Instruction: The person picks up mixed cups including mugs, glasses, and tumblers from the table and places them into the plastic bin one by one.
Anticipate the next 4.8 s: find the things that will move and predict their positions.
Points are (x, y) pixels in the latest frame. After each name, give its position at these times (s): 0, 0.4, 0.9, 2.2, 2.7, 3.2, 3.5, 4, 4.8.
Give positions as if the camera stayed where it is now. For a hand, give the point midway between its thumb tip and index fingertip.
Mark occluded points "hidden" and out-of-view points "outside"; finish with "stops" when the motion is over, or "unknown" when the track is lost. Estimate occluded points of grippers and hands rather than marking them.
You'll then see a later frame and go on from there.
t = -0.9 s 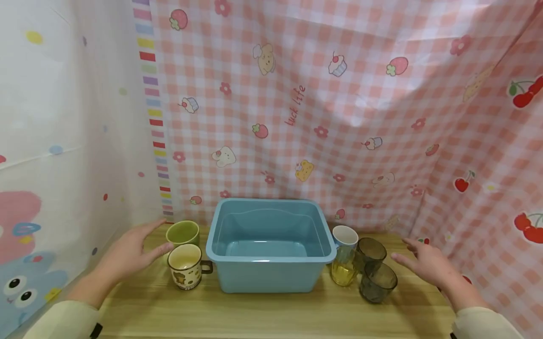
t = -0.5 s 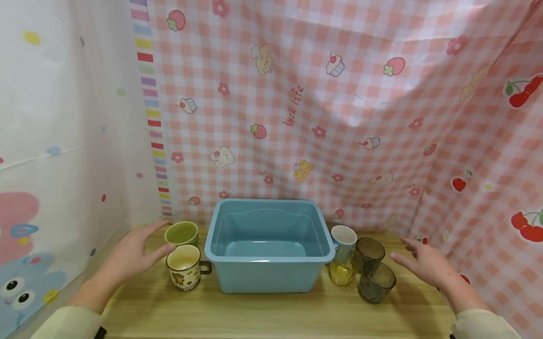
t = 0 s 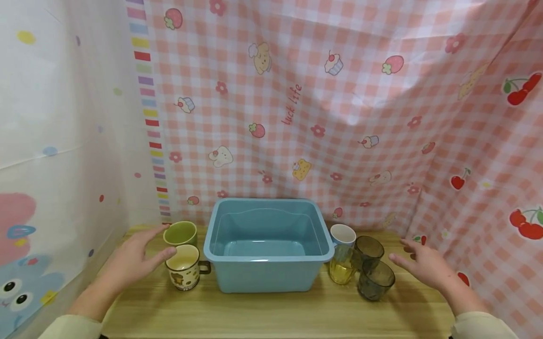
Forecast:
left hand: (176, 234) (186, 237) (202, 245) (217, 255) stops
right hand: (388, 242) (383, 244) (378, 246) (371, 260) (369, 261) (367, 263) stops

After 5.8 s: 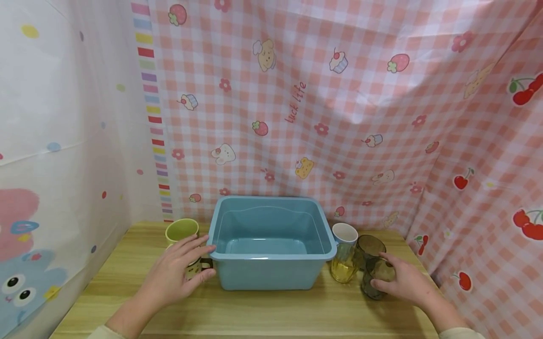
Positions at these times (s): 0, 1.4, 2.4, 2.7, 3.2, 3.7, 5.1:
smoky gray glass tumbler: (378, 280) (392, 274) (397, 265) (397, 262) (396, 259) (394, 254) (387, 243)
right hand: (368, 263) (381, 256) (386, 246) (387, 243) (385, 241) (384, 237) (375, 228)

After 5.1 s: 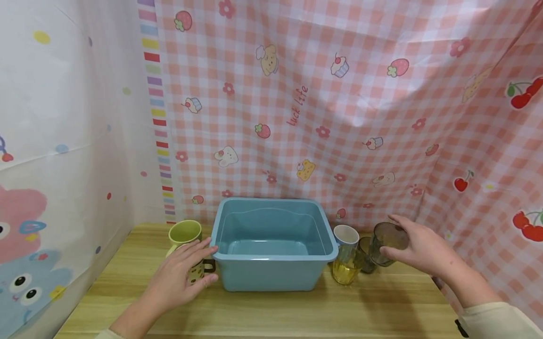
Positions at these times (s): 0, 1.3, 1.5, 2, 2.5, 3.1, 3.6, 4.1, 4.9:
smoky gray glass tumbler: (388, 244) (377, 231) (375, 229) (367, 225) (354, 221) (334, 220) (320, 219) (313, 219) (295, 216)
right hand: (377, 229) (366, 216) (364, 215) (357, 210) (345, 207) (326, 205) (311, 204) (305, 204) (287, 201)

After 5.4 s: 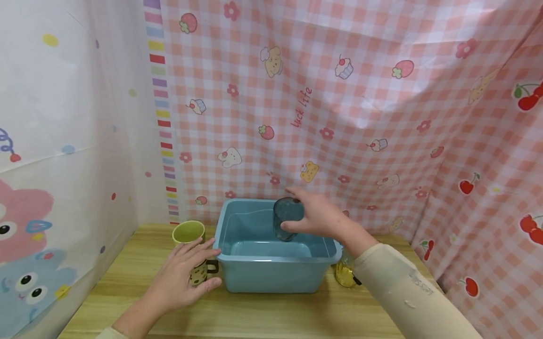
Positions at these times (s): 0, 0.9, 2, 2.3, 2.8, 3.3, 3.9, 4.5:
smoky gray glass tumbler: (288, 218) (271, 225) (259, 232) (256, 236) (249, 241) (245, 244) (243, 245) (242, 248)
right hand: (282, 204) (266, 210) (254, 217) (251, 221) (245, 227) (240, 231) (239, 233) (238, 237)

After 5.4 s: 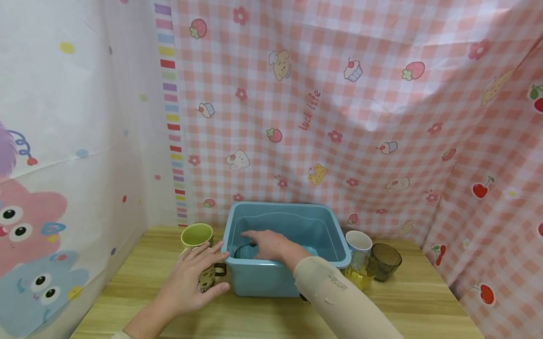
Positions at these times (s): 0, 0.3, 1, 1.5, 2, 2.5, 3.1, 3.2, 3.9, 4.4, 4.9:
right hand: (245, 244) (245, 245) (246, 247) (245, 247) (244, 246) (246, 240) (257, 219) (259, 215) (276, 197) (289, 192) (302, 191)

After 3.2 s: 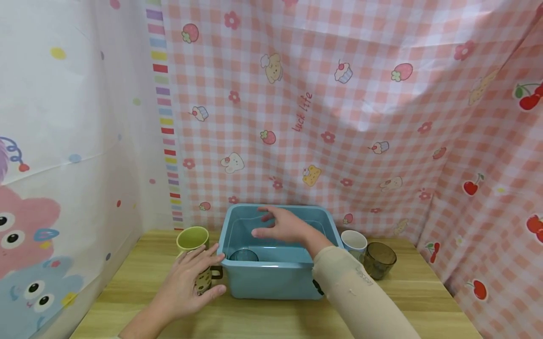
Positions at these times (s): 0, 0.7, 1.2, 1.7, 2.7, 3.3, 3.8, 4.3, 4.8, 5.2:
right hand: (254, 217) (271, 198) (283, 193) (297, 192) (338, 201) (351, 211) (363, 220) (368, 229) (363, 237) (356, 247)

